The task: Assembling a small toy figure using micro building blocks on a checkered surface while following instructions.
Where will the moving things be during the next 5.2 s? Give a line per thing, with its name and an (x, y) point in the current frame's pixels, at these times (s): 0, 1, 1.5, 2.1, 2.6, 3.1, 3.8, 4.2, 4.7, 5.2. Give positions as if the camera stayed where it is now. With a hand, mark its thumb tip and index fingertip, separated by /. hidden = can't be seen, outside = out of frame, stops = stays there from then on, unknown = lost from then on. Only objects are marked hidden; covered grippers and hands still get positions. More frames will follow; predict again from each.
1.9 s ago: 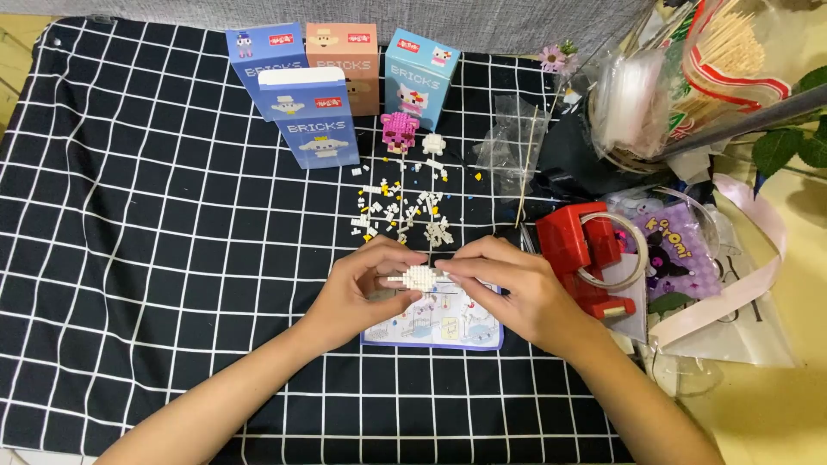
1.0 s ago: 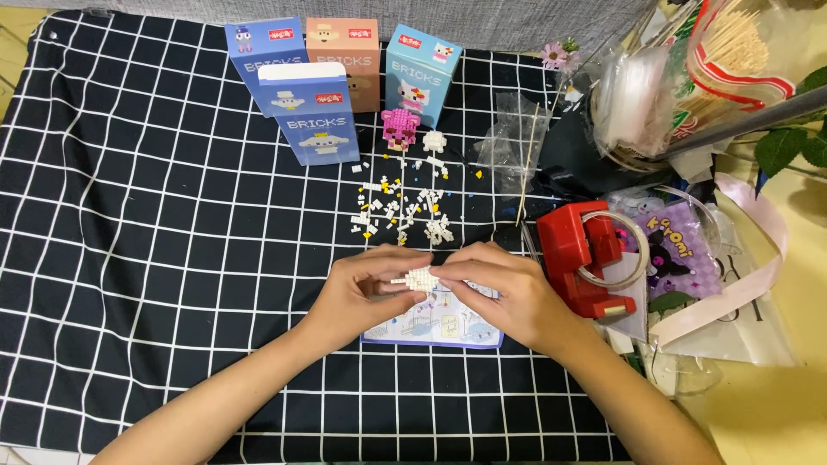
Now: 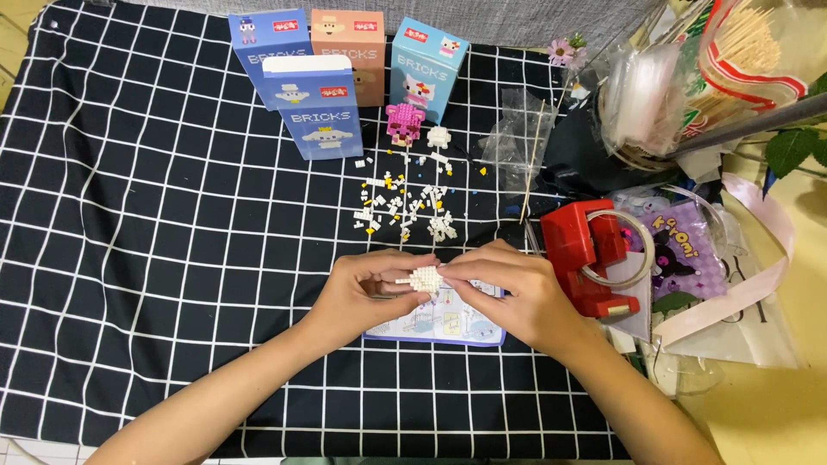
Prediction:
white micro-brick figure with long ears: (425, 279) (425, 281) (425, 284) (421, 299) (424, 309) (427, 283) (423, 275) (410, 249) (403, 239) (404, 240)
left hand: (430, 304)/(435, 259) (427, 303)/(433, 265) (429, 305)/(435, 267) (422, 312)/(431, 297) (416, 318)/(431, 314) (428, 306)/(436, 265) (423, 294)/(427, 256) (405, 269)/(407, 235) (401, 258)/(403, 226) (399, 257)/(402, 226)
right hand: (452, 278)/(438, 277) (452, 281)/(441, 284) (452, 291)/(440, 295) (452, 320)/(443, 305) (468, 339)/(447, 319) (459, 293)/(444, 279) (450, 290)/(436, 277) (474, 292)/(470, 293) (474, 318)/(479, 324) (493, 297)/(491, 296)

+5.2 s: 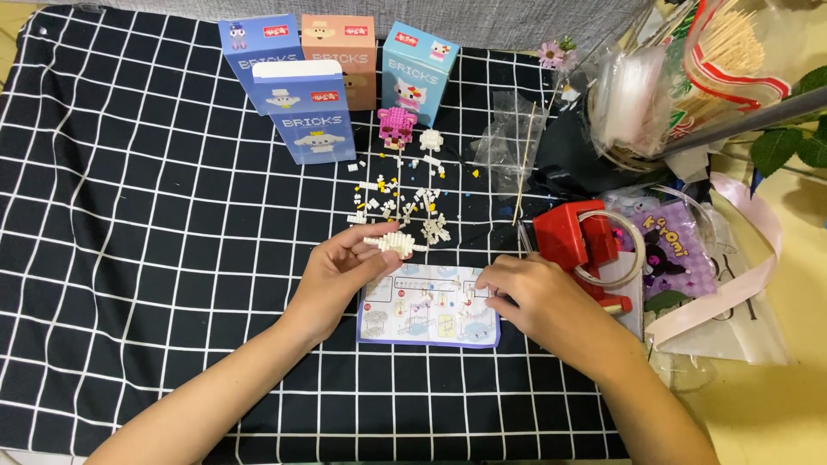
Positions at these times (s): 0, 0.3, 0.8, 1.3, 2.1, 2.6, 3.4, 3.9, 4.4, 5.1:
white micro-brick figure with long ears: (397, 243) (396, 244) (404, 253) (411, 273) (418, 286) (419, 286) (415, 291) (414, 291) (408, 280) (407, 283)
tiny white brick: (467, 305) (467, 303) (468, 298) (461, 270) hidden hidden hidden hidden hidden hidden
left hand: (392, 260)/(394, 229) (393, 262)/(395, 230) (398, 273)/(396, 237) (409, 280)/(418, 259) (419, 304)/(431, 277) (417, 295)/(435, 283) (417, 289)/(430, 278) (420, 286)/(435, 274) (419, 283)/(425, 259) (414, 296)/(409, 242)
right hand: (486, 299)/(484, 298) (478, 300)/(468, 294) (469, 304)/(466, 303) (464, 276)/(445, 268) (430, 294)/(421, 267) (426, 296)/(416, 280) (425, 291)/(412, 276) (428, 290)/(409, 277) (427, 285)/(407, 269) (423, 288)/(408, 277)

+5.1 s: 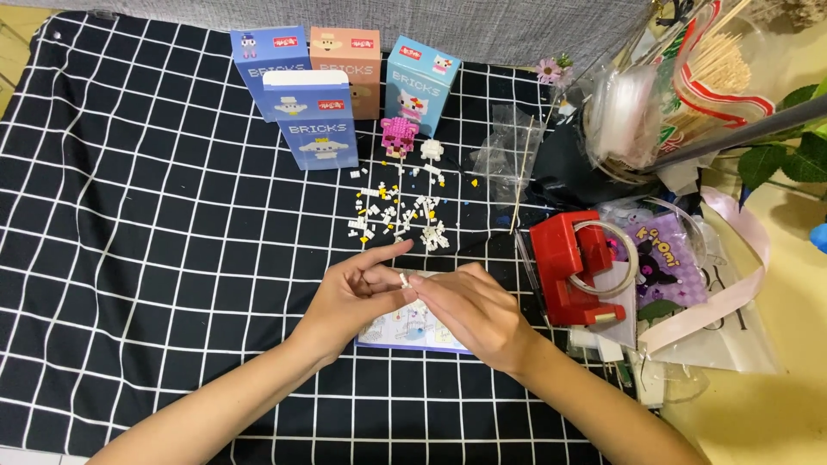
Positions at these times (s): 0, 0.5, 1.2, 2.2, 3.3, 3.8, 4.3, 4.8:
white micro-brick figure with long ears: (407, 287) (412, 285) (415, 303) (378, 249) (405, 282) (414, 294) stops
left hand: (414, 300)/(409, 248) (420, 300)/(424, 263) (414, 313)/(415, 294) (379, 247)/(375, 245) (411, 293)/(412, 265) (418, 312)/(419, 280) (422, 311)/(421, 281) (422, 305)/(422, 280)
right hand: (423, 291)/(409, 280) (423, 282)/(420, 260) (420, 322)/(419, 291) (458, 297)/(454, 295) (434, 290)/(419, 276) (428, 299)/(425, 288) (430, 300)/(429, 282) (426, 301)/(422, 284)

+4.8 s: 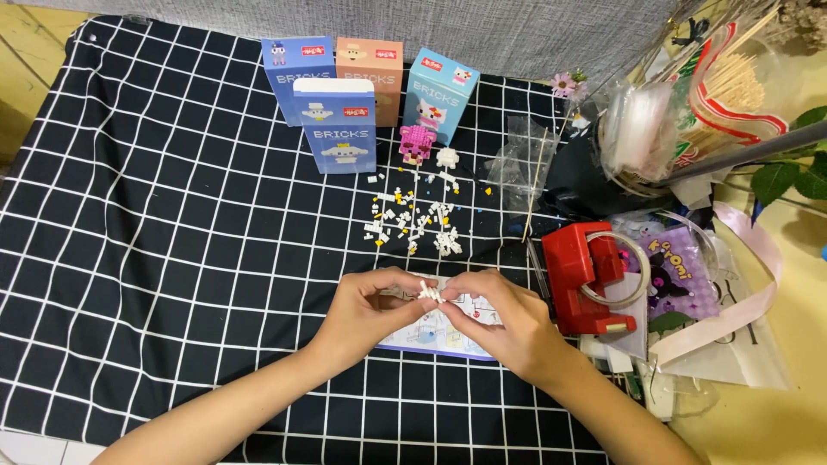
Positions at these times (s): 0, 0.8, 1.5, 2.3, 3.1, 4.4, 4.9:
white micro-brick figure with long ears: (430, 294) (433, 301) (433, 306) (432, 304) (434, 301) (441, 301) (435, 314)
left hand: (438, 307)/(439, 283) (432, 314)/(436, 289) (434, 323)/(436, 292) (433, 325)/(432, 280) (434, 320)/(438, 272) (433, 312)/(442, 292) (428, 304)/(435, 258)
right hand: (442, 303)/(441, 286) (444, 314)/(458, 293) (443, 317)/(453, 304) (441, 317)/(460, 293) (445, 315)/(471, 261) (456, 311)/(467, 270) (460, 306)/(449, 300)

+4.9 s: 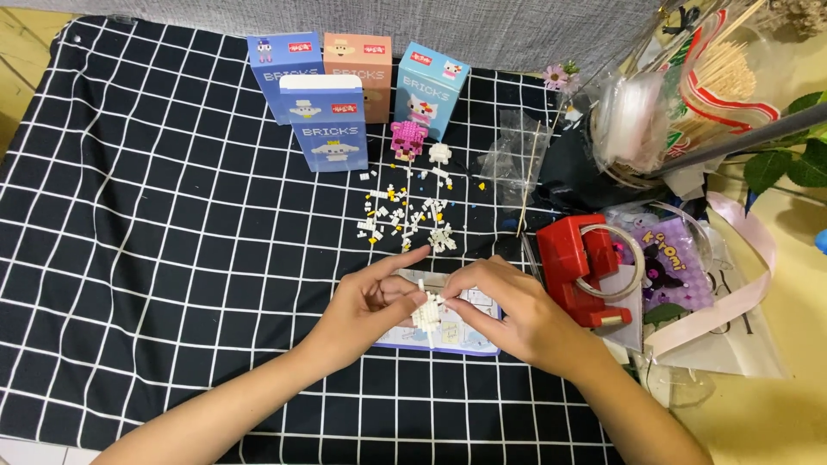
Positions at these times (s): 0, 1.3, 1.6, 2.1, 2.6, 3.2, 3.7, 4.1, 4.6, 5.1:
white micro-brick figure with long ears: (428, 311) (423, 297) (420, 295) (415, 290) (413, 290) (420, 289) (416, 293) (420, 322) (417, 316) (422, 303)
left hand: (421, 302)/(427, 255) (430, 311)/(429, 255) (431, 309)/(428, 256) (425, 302)/(424, 259) (421, 304)/(417, 260) (429, 305)/(428, 274) (432, 310)/(425, 264) (430, 334)/(427, 290) (430, 329)/(428, 275) (427, 317)/(420, 295)
right hand: (453, 303)/(441, 297) (444, 303)/(434, 295) (441, 303)/(431, 297) (435, 298)/(426, 294) (431, 297)/(421, 298) (441, 299)/(434, 299) (438, 309)/(430, 307) (443, 360)/(455, 358) (448, 349)/(447, 340) (434, 318)/(446, 297)

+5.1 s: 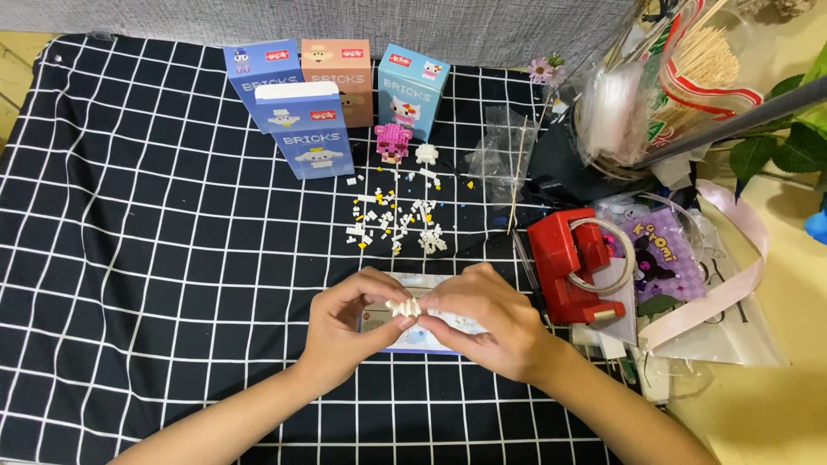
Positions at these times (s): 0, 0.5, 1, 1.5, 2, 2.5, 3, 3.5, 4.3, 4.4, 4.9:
white micro-brick figure with long ears: (407, 309) (413, 324) (413, 327) (416, 324) (416, 320) (417, 322) (419, 320) (419, 301) (419, 293) (418, 295) (386, 254)
left hand: (414, 321)/(405, 300) (415, 339)/(408, 318) (419, 340)/(415, 315) (416, 341)/(415, 312) (413, 337)/(417, 304) (413, 338)/(416, 312) (413, 333)/(419, 310) (410, 309)/(417, 274) (410, 309)/(407, 282) (418, 320)/(416, 277) (386, 276)/(382, 243)
right hand: (420, 323)/(428, 302) (420, 336)/(424, 306) (420, 338)/(426, 312) (424, 334)/(430, 311) (423, 331)/(432, 307) (424, 335)/(432, 310) (423, 332)/(432, 307) (425, 302)/(424, 286) (437, 300)/(430, 282) (435, 301)/(428, 283) (470, 290)/(456, 292)

